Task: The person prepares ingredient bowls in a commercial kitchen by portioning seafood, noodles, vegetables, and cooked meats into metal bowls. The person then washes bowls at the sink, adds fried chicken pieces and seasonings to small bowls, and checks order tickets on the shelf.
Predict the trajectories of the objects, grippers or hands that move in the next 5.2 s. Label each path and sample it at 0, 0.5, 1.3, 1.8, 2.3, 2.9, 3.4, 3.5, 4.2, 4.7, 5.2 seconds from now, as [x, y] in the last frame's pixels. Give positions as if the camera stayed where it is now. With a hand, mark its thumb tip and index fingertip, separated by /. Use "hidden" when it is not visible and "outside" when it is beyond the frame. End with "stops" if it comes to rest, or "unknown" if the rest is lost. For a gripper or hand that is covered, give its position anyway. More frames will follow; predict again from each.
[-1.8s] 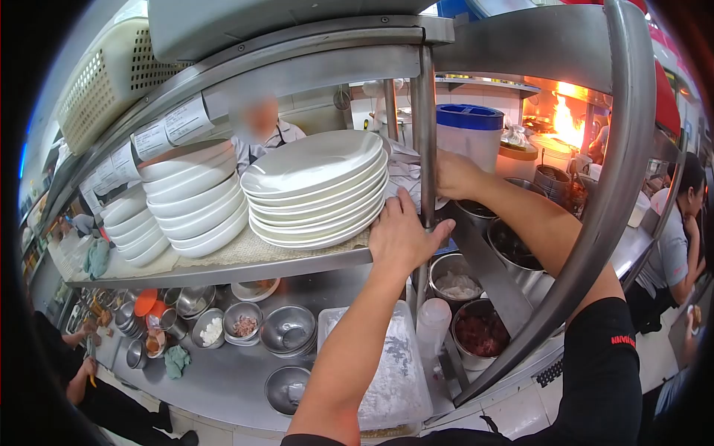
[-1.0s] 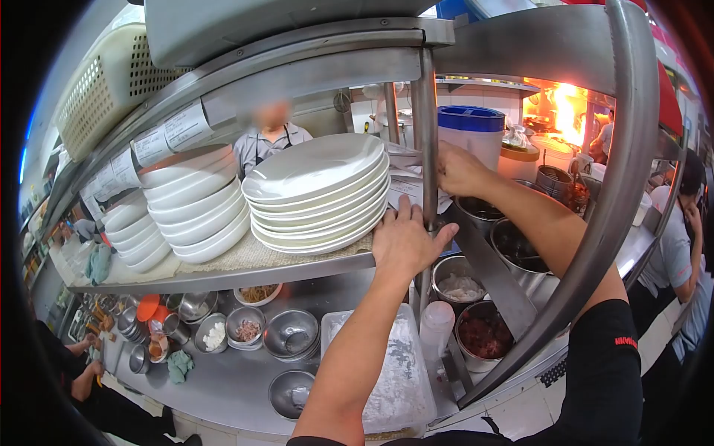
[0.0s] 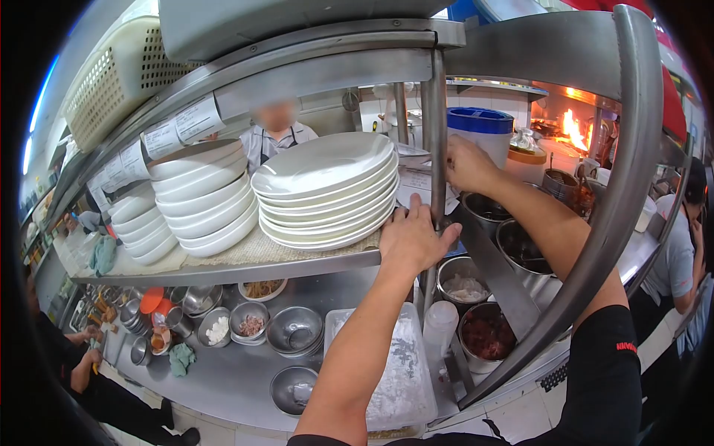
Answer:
bunch of paper order tickets: [414, 172] [413, 171] [413, 170] [413, 169] [413, 168] [414, 165] [413, 162] [413, 166] [412, 157] [413, 169] [415, 171]
left hand: [456, 229]/[418, 203] [457, 228]/[419, 205] [457, 228]/[422, 214] [456, 231]/[420, 200] [453, 218]/[419, 193] [455, 218]/[411, 178] [459, 210]/[419, 170] [458, 216]/[418, 177] [453, 214]/[422, 195] [452, 214]/[422, 198] [448, 218]/[415, 186]
right hand: [436, 163]/[441, 162] [440, 160]/[440, 144] [429, 192]/[426, 169] [426, 181]/[423, 163] [427, 163]/[428, 159] [425, 153]/[424, 146] [423, 152]/[425, 148] [425, 149]/[426, 145] [434, 167]/[431, 163] [434, 177]/[430, 173] [421, 162]/[419, 160]

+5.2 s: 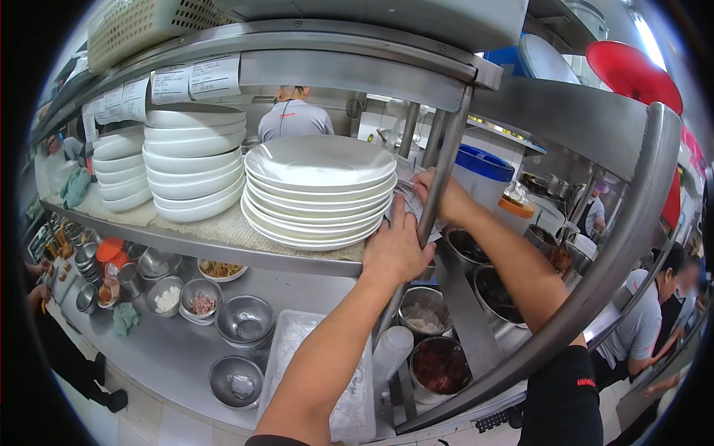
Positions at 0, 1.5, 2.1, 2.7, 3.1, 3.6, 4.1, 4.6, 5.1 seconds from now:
right hand: [417, 187]/[416, 185] [426, 198]/[422, 187] [430, 193]/[424, 182] [423, 196]/[417, 186] [417, 196]/[426, 181] [416, 198]/[427, 177] [418, 196]/[425, 176] [424, 192]/[423, 182] [426, 200]/[422, 187]

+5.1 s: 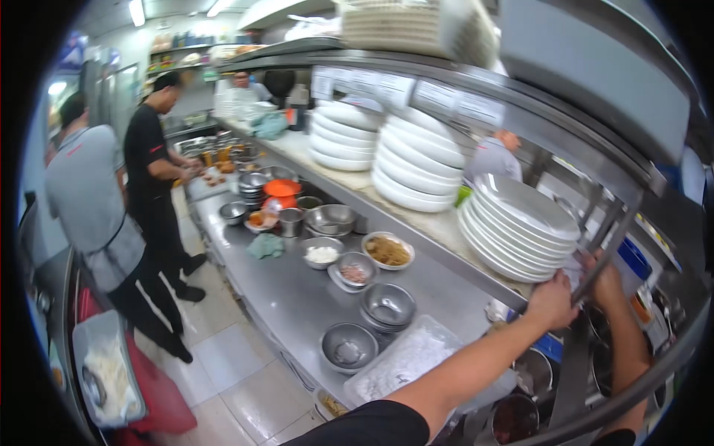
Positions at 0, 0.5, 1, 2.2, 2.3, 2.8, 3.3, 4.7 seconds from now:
bunch of paper order tickets: [576, 269] [578, 268] [578, 271] [570, 282] [570, 282] [569, 283] [572, 284] [569, 274]
left hand: [574, 310]/[561, 277] [573, 311]/[561, 278] [572, 311]/[559, 281] [367, 106]/[351, 78] [366, 106]/[350, 78] [361, 102]/[348, 78] [367, 107]/[358, 79] [394, 291]/[389, 288]
right hand: [586, 273]/[587, 261] [589, 291]/[588, 274] [587, 296]/[587, 282] [584, 285]/[587, 287] [585, 285]/[587, 287] [584, 287]/[588, 286] [587, 291]/[587, 286] [627, 334]/[633, 327]

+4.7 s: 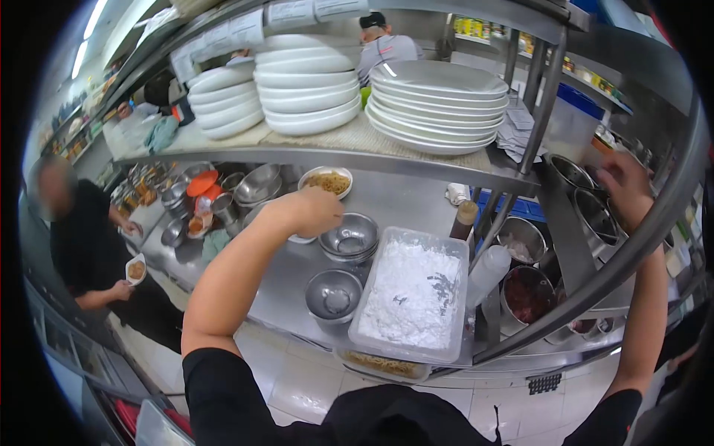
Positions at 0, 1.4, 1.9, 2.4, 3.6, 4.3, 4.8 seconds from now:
white plate of fried noodles: [327, 183] hidden hidden [415, 293] outside outside outside

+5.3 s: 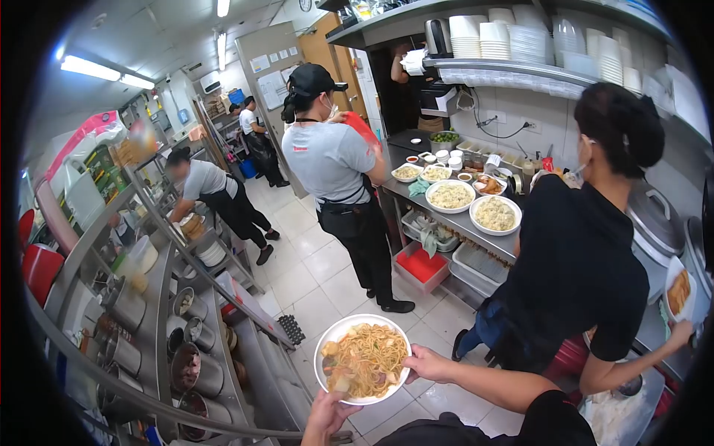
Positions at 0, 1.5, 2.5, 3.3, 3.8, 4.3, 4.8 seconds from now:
white plate of fried noodles: [363, 359] [577, 314] [576, 292] [576, 292] [575, 291] [578, 286] hidden
left hand: [344, 395]/[342, 375] [566, 316]/[561, 313] [557, 305]/[551, 299] [563, 252]/[558, 247] [568, 287]/[567, 271] [468, 401]/[457, 397] outside
right hand: [400, 361]/[399, 358] [595, 336]/[590, 326] [588, 315]/[591, 308] [587, 310]/[590, 306] [587, 312]/[595, 306] [541, 354]/[536, 349] outside

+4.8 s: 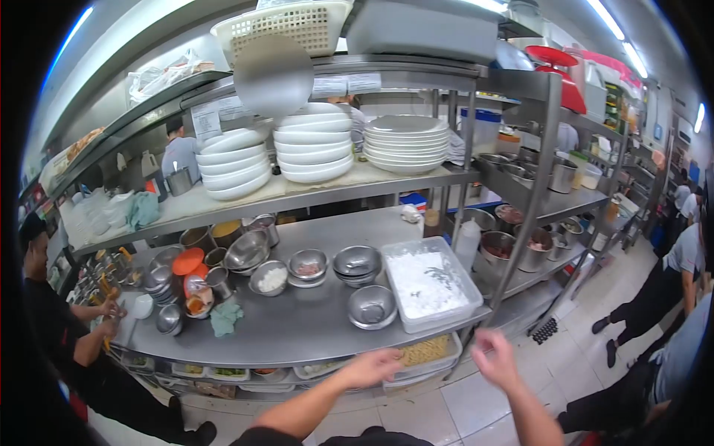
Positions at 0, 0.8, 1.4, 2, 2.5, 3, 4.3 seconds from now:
steel bowl of white cubes: [270, 279] [270, 279] [271, 287] [285, 257] [285, 257] [285, 257] hidden
steel bowl of chopped pink meat: [308, 266] [308, 266] [308, 266] [314, 241] [321, 244] [321, 244] hidden
steel portioning bowl: [373, 307] [373, 307] [373, 307] [373, 307] [366, 292] [487, 327] [574, 262]
left hand: [398, 367]/[399, 358] [305, 289]/[300, 292] [269, 298]/[263, 298] [316, 279]/[310, 281] [346, 286]/[342, 281] [472, 329]/[472, 322] [574, 263]/[567, 263]
right hand: [474, 354]/[480, 340] [386, 285]/[386, 277] [313, 282]/[308, 271] [316, 250]/[313, 244] [401, 297]/[398, 290] [545, 285]/[548, 285] [565, 220]/[562, 214]

